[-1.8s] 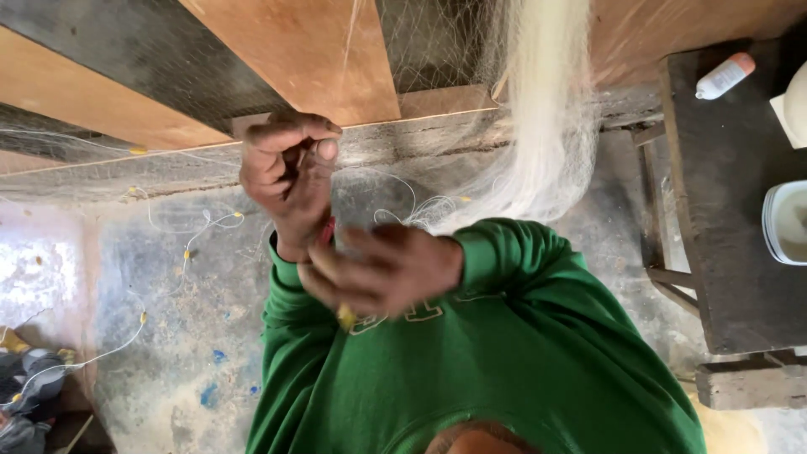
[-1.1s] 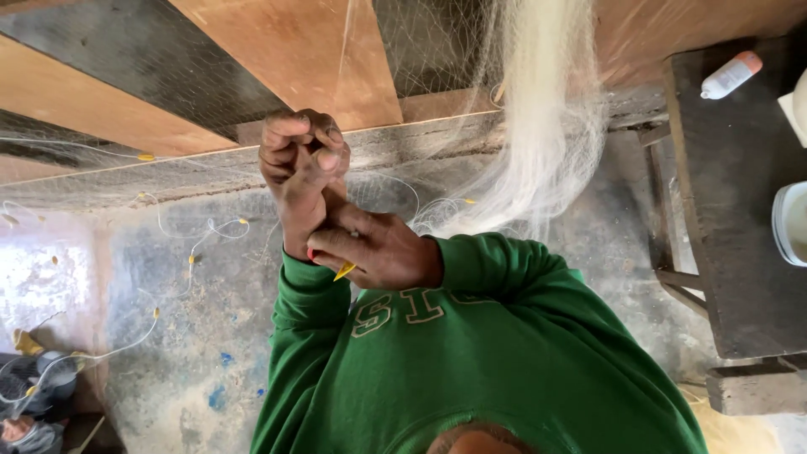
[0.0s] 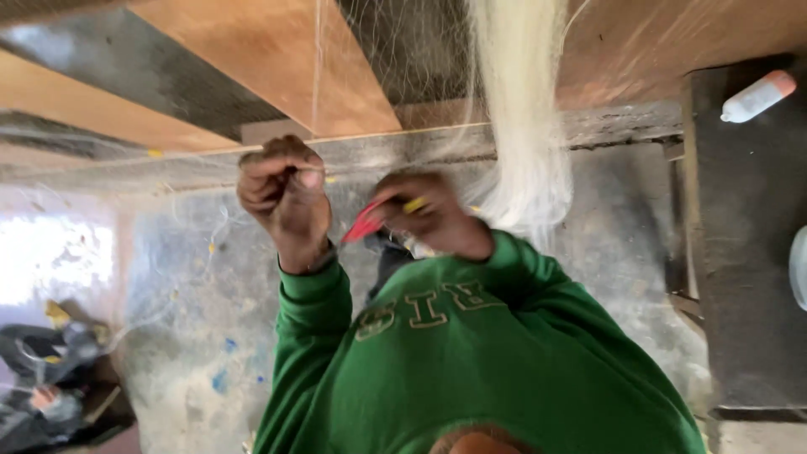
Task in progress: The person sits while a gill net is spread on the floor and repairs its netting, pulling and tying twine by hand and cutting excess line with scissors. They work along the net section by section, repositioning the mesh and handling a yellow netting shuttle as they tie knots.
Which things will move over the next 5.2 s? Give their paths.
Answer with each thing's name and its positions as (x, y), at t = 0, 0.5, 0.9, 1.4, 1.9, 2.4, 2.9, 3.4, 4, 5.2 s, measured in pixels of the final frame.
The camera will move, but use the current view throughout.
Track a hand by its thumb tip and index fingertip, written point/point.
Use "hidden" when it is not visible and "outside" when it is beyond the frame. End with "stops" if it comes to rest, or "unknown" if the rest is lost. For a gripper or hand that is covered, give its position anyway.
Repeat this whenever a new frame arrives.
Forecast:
red-handled scissors: (361, 227) (408, 211) (409, 218) (408, 246) (408, 265) (497, 248) (432, 197) (433, 192) (443, 189) (421, 215)
yellow netting shuttle: (414, 204) (492, 252) (496, 235) (463, 207) (443, 236) (534, 246) (500, 209) (496, 215) (503, 219) (478, 210)
white gill net: (514, 113) (529, 103) (530, 109) (529, 130) (537, 143) (515, 135) (484, 136) (487, 131) (485, 128) (489, 117)
left hand: (321, 171)/(302, 164) (363, 222)/(364, 190) (343, 206)/(388, 208) (381, 221)/(417, 214) (390, 235)/(419, 219) (399, 211)/(390, 208) (376, 204)/(373, 199) (381, 205)/(370, 206) (387, 204)/(360, 206) (386, 206)/(388, 198)
right hand: (375, 216)/(373, 207) (442, 223)/(458, 224) (458, 236)/(451, 210) (439, 241)/(419, 238) (431, 289)/(415, 292) (486, 282)/(479, 246) (437, 216)/(455, 181) (443, 199)/(461, 178) (458, 189)/(472, 187) (431, 238)/(429, 201)

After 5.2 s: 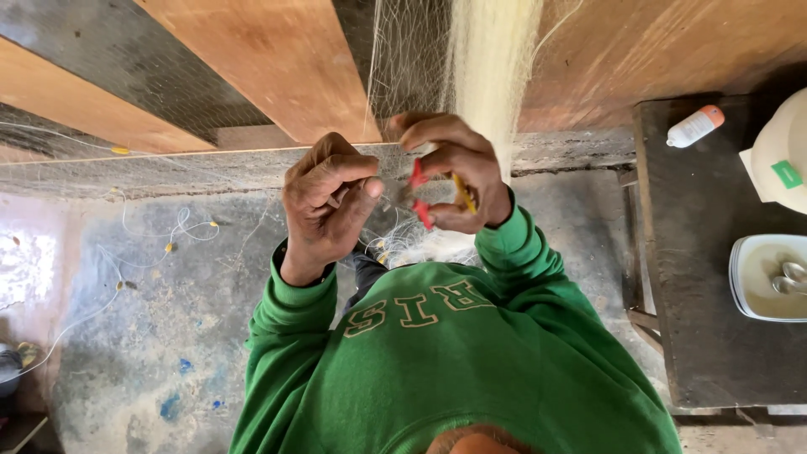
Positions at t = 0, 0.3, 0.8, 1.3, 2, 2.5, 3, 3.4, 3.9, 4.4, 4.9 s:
red-handled scissors: (409, 197) (410, 236) (381, 222) (392, 269) (411, 258) (402, 258) (427, 232) (448, 215) (424, 190) (420, 174) (408, 169)
yellow netting shuttle: (463, 193) (469, 224) (453, 217) (467, 257) (484, 244) (475, 249) (491, 228) (500, 221) (484, 193) (482, 177) (474, 172)
white gill net: (479, 98) (476, 106) (476, 100) (476, 98) (487, 98) (481, 102) (479, 104) (471, 102) (463, 103) stops
left hand: (380, 179)/(381, 173) (368, 167)/(370, 156) (361, 173)/(363, 161) (400, 164)/(406, 151) (377, 155)/(386, 157) (383, 143)/(387, 160) (371, 142)/(385, 157) (362, 144)/(376, 158) (361, 148)/(380, 160) (364, 148)/(379, 163) (360, 146)/(372, 167)
right hand: (418, 218)/(417, 185) (430, 253)/(419, 220) (410, 242)/(406, 205) (420, 277)/(415, 239) (443, 268)/(430, 232) (429, 271)/(425, 234) (452, 258)/(438, 224) (472, 249)/(450, 233) (455, 220)/(441, 216) (448, 205)/(441, 203) (430, 203)/(443, 195)

